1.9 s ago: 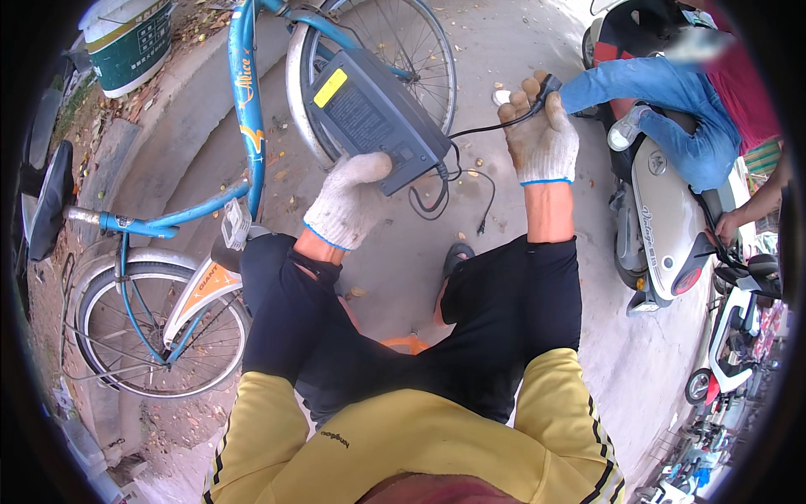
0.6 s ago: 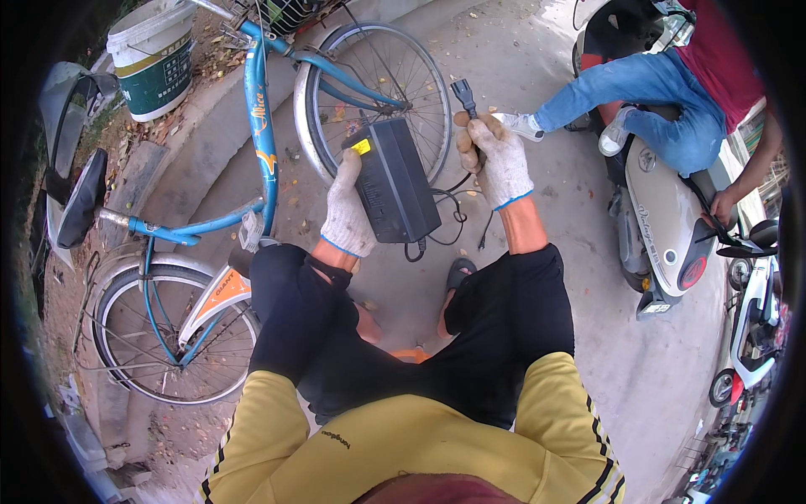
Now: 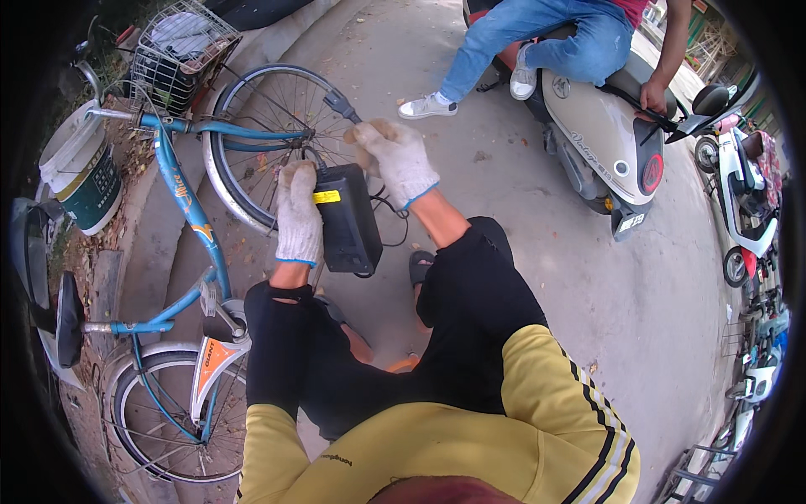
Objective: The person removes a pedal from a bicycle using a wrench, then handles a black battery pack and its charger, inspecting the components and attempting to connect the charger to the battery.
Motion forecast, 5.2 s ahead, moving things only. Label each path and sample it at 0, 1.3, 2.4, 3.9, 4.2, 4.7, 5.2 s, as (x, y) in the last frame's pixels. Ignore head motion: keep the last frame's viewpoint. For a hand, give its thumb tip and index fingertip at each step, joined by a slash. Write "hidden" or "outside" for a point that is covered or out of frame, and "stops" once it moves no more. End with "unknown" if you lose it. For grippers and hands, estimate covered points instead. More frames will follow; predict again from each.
black battery charger with cables: (348, 218) (382, 180) (364, 180) (369, 204) (383, 211) stops
left hand: (302, 165)/(311, 161) (362, 132)/(359, 123) (378, 132)/(380, 115) (309, 113)/(338, 117) (313, 110)/(342, 115) (311, 109)/(342, 114) (329, 123)/(345, 121)
right hand: (360, 129)/(349, 142) (398, 119)/(396, 127) (386, 136)/(389, 126) (345, 139)/(340, 155) (350, 139)/(345, 151) (347, 139)/(343, 152) (342, 146)/(348, 153)

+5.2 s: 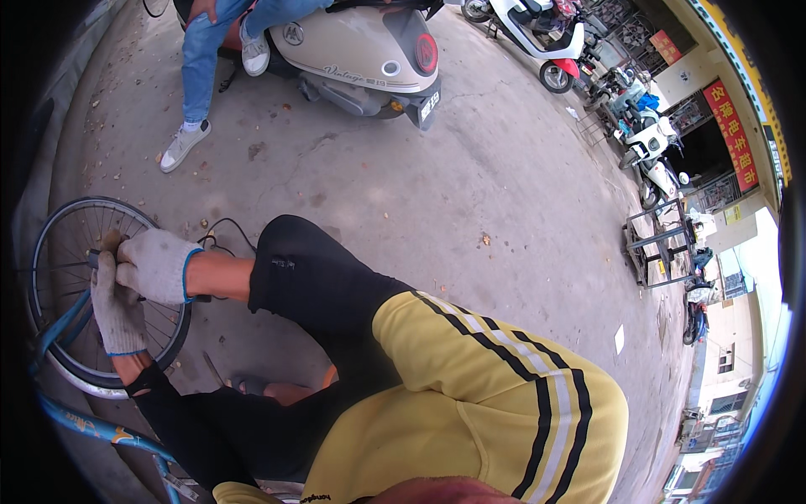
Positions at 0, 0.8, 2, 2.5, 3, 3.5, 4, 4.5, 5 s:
black battery charger with cables: (200, 297) (203, 244) (202, 244) (202, 244) (202, 244) (218, 236) (260, 235) (255, 233) (262, 235)
left hand: (103, 254)/(114, 235) (100, 254)/(117, 239) (99, 257)/(115, 240) (100, 257)/(115, 240) (99, 258)/(115, 241) (109, 227)/(134, 212) (157, 194)/(178, 190) (153, 190)/(170, 196) (149, 191)/(171, 200)
right hand: (123, 272)/(133, 270) (124, 278)/(132, 275) (124, 280)/(131, 278) (122, 280)/(132, 276) (121, 279)/(134, 276) (137, 264)/(143, 262) (183, 254)/(185, 246) (174, 240)/(184, 240) (175, 243)/(183, 238)

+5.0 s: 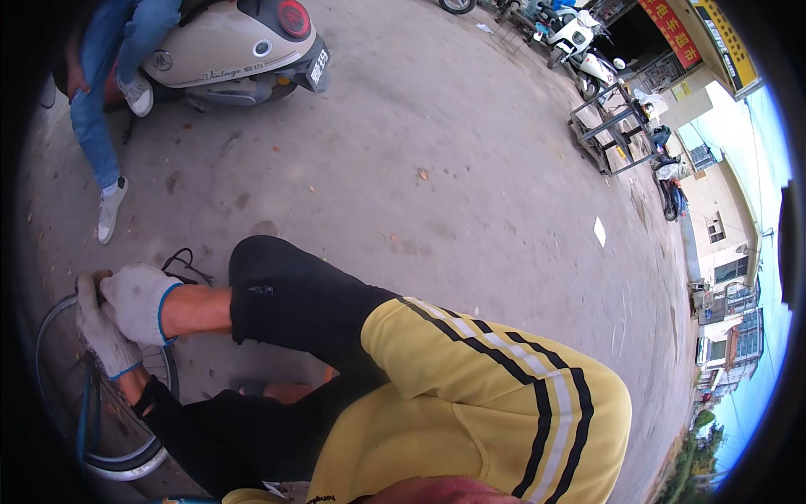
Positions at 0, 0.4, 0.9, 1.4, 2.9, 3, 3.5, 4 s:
black battery charger with cables: (184, 265) (179, 272) (177, 271) (178, 272) (150, 317) (162, 291) (150, 256) (229, 291)
left hand: (82, 276)/(103, 273) (82, 296)/(102, 291) (83, 301)/(103, 296) (84, 301)/(102, 295) (89, 287)/(88, 269) (90, 288)/(88, 271) (155, 263)/(161, 277) (244, 305)/(242, 312)
right hand: (113, 311)/(120, 303) (113, 328)/(120, 321) (113, 332)/(122, 324) (117, 335)/(124, 328) (109, 250)/(115, 263) (111, 227)/(116, 244) (144, 210)/(138, 233) (231, 244)/(225, 266)

